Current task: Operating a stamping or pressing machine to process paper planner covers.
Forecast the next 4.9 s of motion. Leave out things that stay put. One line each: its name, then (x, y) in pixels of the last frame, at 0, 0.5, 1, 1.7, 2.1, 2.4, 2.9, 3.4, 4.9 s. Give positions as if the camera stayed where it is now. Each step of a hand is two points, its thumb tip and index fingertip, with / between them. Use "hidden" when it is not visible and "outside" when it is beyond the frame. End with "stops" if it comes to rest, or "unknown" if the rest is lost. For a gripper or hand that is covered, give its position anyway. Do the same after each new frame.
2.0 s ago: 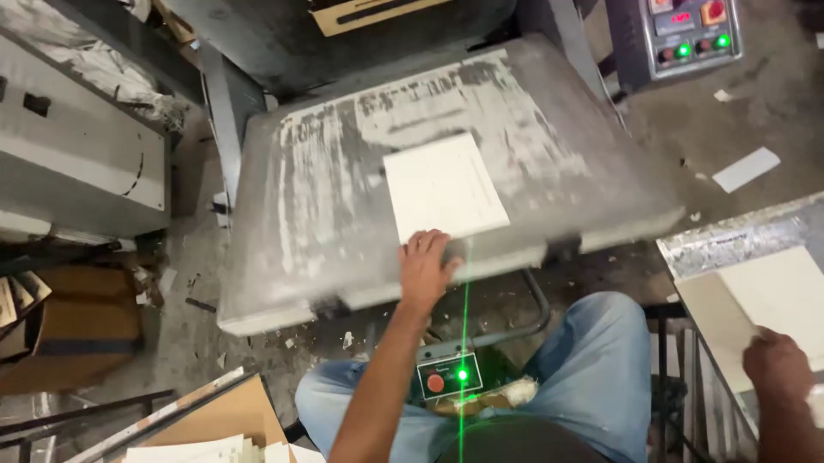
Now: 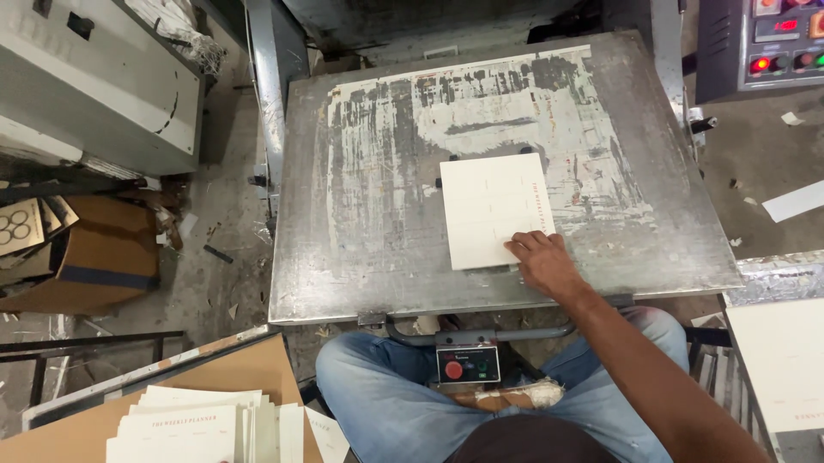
cream planner sheet: (497, 210) (497, 189) outside (499, 268) (558, 250) (693, 155) (497, 235) (488, 221) (487, 226)
right hand: (522, 260)/(510, 242) (516, 240)/(507, 225) (574, 23)/(564, 4) (567, 278)/(557, 267) (611, 289)/(615, 291) (727, 217)/(738, 199) (532, 277)/(516, 255) (517, 266)/(501, 245) (490, 265)/(505, 222)

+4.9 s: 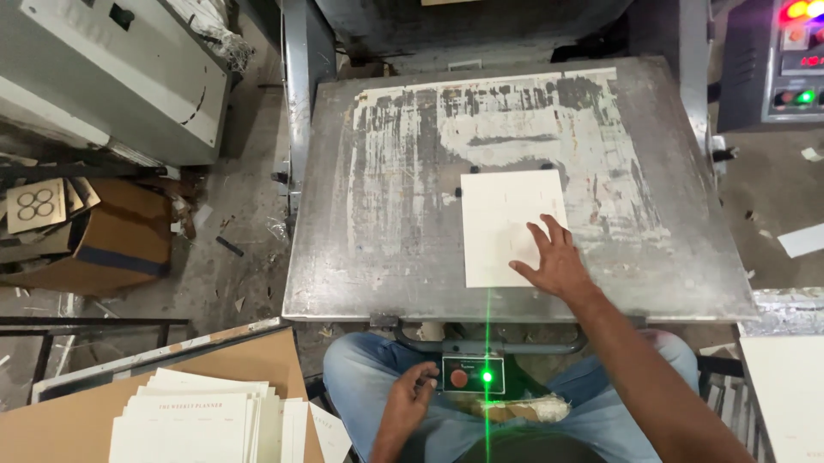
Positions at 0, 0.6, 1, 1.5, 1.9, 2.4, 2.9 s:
cream planner sheet: (515, 228) (523, 96) (523, 96) (523, 96) (523, 96) (523, 96) (515, 219)
cream planner sheet: (789, 399) (789, 399) (789, 399) (808, 395) (812, 396) outside (685, 211)
left hand: (434, 383)/(434, 366) (421, 378)/(421, 362) (415, 370)/(416, 353) (418, 379)/(419, 361) (435, 376)/(438, 359) (517, 262)/(519, 251) (502, 273)/(508, 261)
right hand: (514, 266)/(532, 225) (553, 163)/(572, 132) (695, 352)/(726, 343) (727, 417)/(744, 405) (734, 420)/(754, 407) outside/(818, 384) (736, 295)/(727, 265)

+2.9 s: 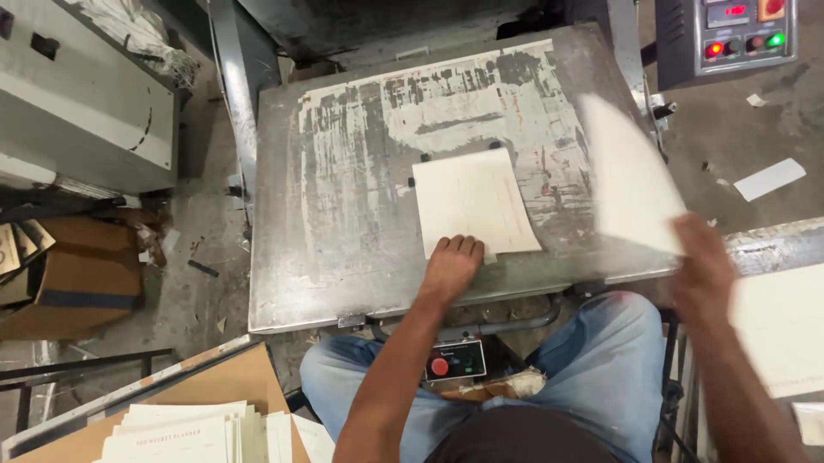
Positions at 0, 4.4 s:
cream planner sheet: (474, 206) (162, 429)
cream planner sheet: (631, 177) (468, 202)

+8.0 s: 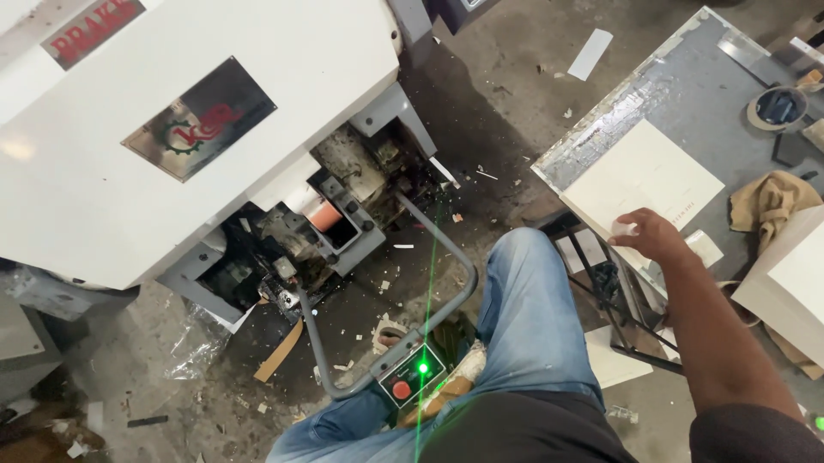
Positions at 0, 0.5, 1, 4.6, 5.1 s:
cream planner sheet: (642, 190) (662, 193) hidden hidden hidden
cream planner sheet: hidden hidden (621, 204) (635, 181) (667, 177)
right hand: (609, 243)/(620, 222) (643, 239)/(642, 222) unknown

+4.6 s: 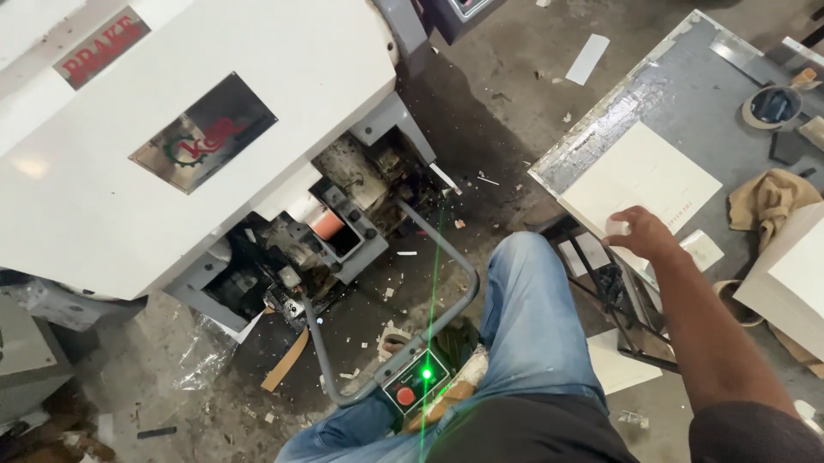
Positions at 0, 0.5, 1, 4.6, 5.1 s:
cream planner sheet: (640, 190) (672, 186) (612, 103) hidden hidden
cream planner sheet: hidden hidden (639, 215) (644, 199) (675, 188)
right hand: (602, 243)/(611, 218) (655, 234)/(645, 219) (630, 157)/(626, 146) (608, 246)/(618, 230) (674, 224)/(665, 218)

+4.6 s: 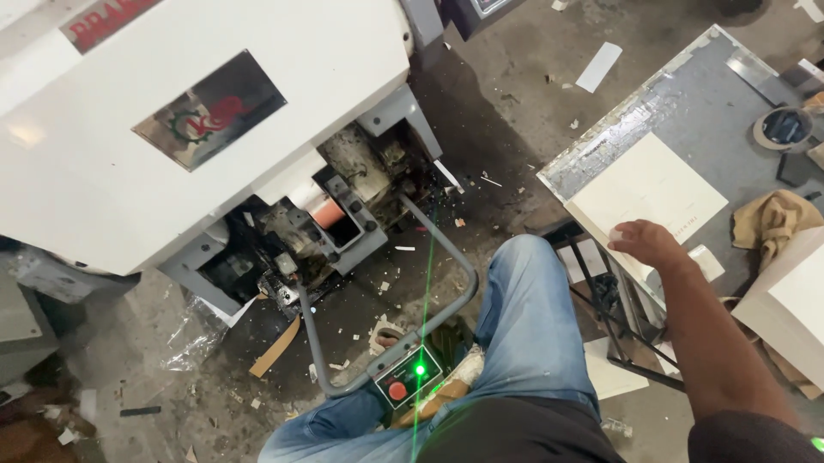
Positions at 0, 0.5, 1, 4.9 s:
cream planner sheet: (646, 203) (677, 194) (636, 96) hidden
right hand: (608, 246)/(619, 232) (674, 228)/(666, 223) (670, 146)/(663, 152) (426, 183)/(417, 169)

